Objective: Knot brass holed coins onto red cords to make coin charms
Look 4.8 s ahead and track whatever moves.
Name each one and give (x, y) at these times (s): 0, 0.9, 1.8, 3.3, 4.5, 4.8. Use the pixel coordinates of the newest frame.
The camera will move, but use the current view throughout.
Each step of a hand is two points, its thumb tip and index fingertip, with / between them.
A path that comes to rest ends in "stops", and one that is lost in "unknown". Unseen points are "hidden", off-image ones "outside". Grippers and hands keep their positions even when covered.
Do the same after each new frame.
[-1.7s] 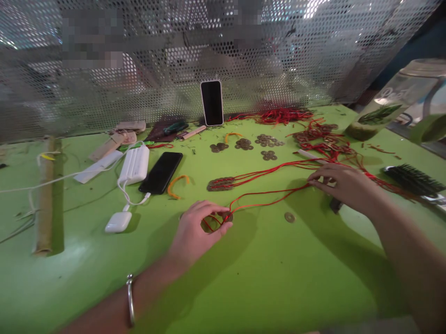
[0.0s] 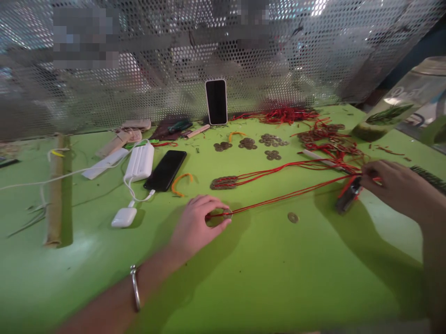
left hand: (228, 218)/(228, 210) (227, 226)/(229, 207) (225, 220)/(225, 212) (226, 220)/(224, 205) (227, 223)/(221, 206) (231, 229)/(226, 212)
right hand: (360, 178)/(365, 176) (371, 175)/(377, 171) (241, 211)/(239, 216) (243, 218)/(237, 209) (243, 217)/(238, 208) (240, 223)/(235, 215)

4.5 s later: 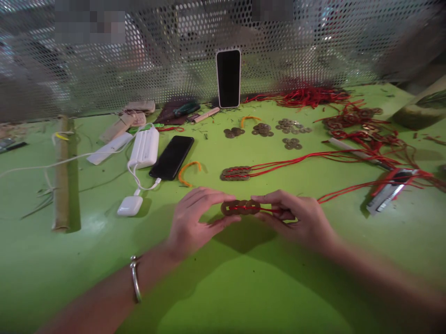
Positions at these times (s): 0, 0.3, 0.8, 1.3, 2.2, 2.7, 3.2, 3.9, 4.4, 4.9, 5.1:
coin charm on red cord: (240, 208) (236, 215) (237, 215) (237, 215) (235, 213) (236, 209) (235, 207) (210, 210) (217, 224) (258, 263) (243, 265)
left hand: (241, 220)/(235, 200) (245, 225)/(241, 208) (243, 224)/(243, 206) (243, 223)/(246, 208) (244, 223)/(241, 202) (260, 257)/(249, 214) (255, 245)/(246, 210) (216, 238)/(220, 211) (235, 215)/(233, 202) (330, 154)/(310, 168) unknown
right hand: (259, 213)/(253, 202) (255, 219)/(249, 210) (255, 217)/(249, 210) (254, 219)/(248, 210) (254, 219)/(247, 210) (254, 213)/(248, 208) (282, 205)/(282, 205) (416, 217)/(412, 212) outside (349, 192)/(336, 181) (321, 208)/(314, 207)

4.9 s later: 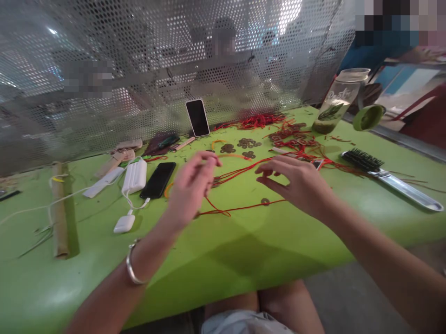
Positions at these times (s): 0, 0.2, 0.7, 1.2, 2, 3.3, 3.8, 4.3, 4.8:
brass holed coin: (266, 201) (265, 201) (265, 208) (268, 210) (230, 200) (230, 203) (229, 209) (224, 217) (223, 212)
left hand: (217, 160)/(219, 167) (165, 154)/(173, 150) (192, 192)/(196, 191) (201, 203)/(205, 204) (210, 214)/(212, 215) (211, 214)/(215, 214) (216, 216)/(219, 217) (226, 222)/(226, 222) (220, 216)/(223, 220)
right hand: (260, 179)/(257, 175) (270, 197)/(267, 199) (269, 208)/(268, 205) (268, 209)/(272, 208) (232, 202)/(229, 197) (235, 205)/(228, 201) (235, 208)/(228, 208) (226, 215)/(222, 212) (225, 216)/(228, 216)

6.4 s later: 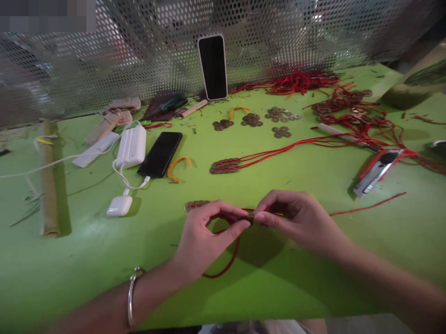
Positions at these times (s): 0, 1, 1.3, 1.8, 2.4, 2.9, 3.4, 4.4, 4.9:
coin charm on red cord: (198, 206) (216, 209) (213, 209) (211, 209) (208, 210) (210, 208) stops
brass holed coin: (251, 218) (233, 219) (227, 218) (228, 218) (227, 212) stops
left hand: (247, 224)/(247, 218) (231, 219)/(230, 217) (224, 216)/(224, 215) (226, 215)/(227, 218) (224, 211)/(226, 211) (223, 208)/(225, 208) stops
right hand: (253, 221)/(255, 219) (413, 206)/(421, 200) (407, 208)/(420, 212) (388, 203)/(395, 206) (240, 201)/(232, 197) (247, 210)/(237, 205) (239, 211)/(231, 208) (293, 174)/(295, 168) unknown

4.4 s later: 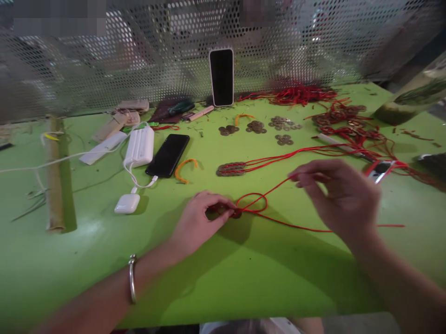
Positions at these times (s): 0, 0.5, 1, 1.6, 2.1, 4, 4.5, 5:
coin charm on red cord: (222, 211) (219, 210) (223, 215) (228, 216) (230, 216) (229, 193) (231, 180) (231, 175)
brass holed coin: (236, 213) (234, 211) (231, 214) (235, 214) (235, 216) (235, 193) hidden hidden
left hand: (230, 210)/(234, 208) (229, 209)/(233, 207) (237, 223)/(236, 203) (234, 222)/(234, 213) (236, 222)/(233, 212) (237, 199)/(235, 188) (248, 213)/(242, 181) (246, 198)/(242, 173)

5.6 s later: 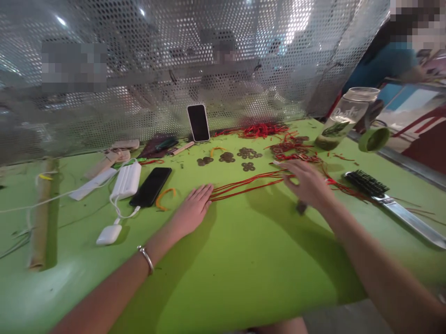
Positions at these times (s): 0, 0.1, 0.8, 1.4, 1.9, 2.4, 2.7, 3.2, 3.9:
coin charm on red cord: (208, 200) (204, 202) (187, 207) stops
bunch of finished coin charms with red cords: (210, 192) (205, 194) (189, 198) stops
red and silver utility knife: (304, 203) (304, 203) (304, 203) (310, 193) (302, 195) (302, 195) (302, 195) (302, 195) hidden
black-bristled brush with silver handle: (383, 199) (383, 199) (383, 199) (383, 199) (310, 199) (240, 200) (198, 200) (279, 188) (308, 165)
left hand: (211, 201)/(215, 187) (205, 203)/(209, 188) (188, 209)/(191, 192) stops
right hand: (284, 176)/(277, 167) (251, 188)/(242, 180) (256, 192)/(257, 174) (330, 192)/(322, 186) unknown

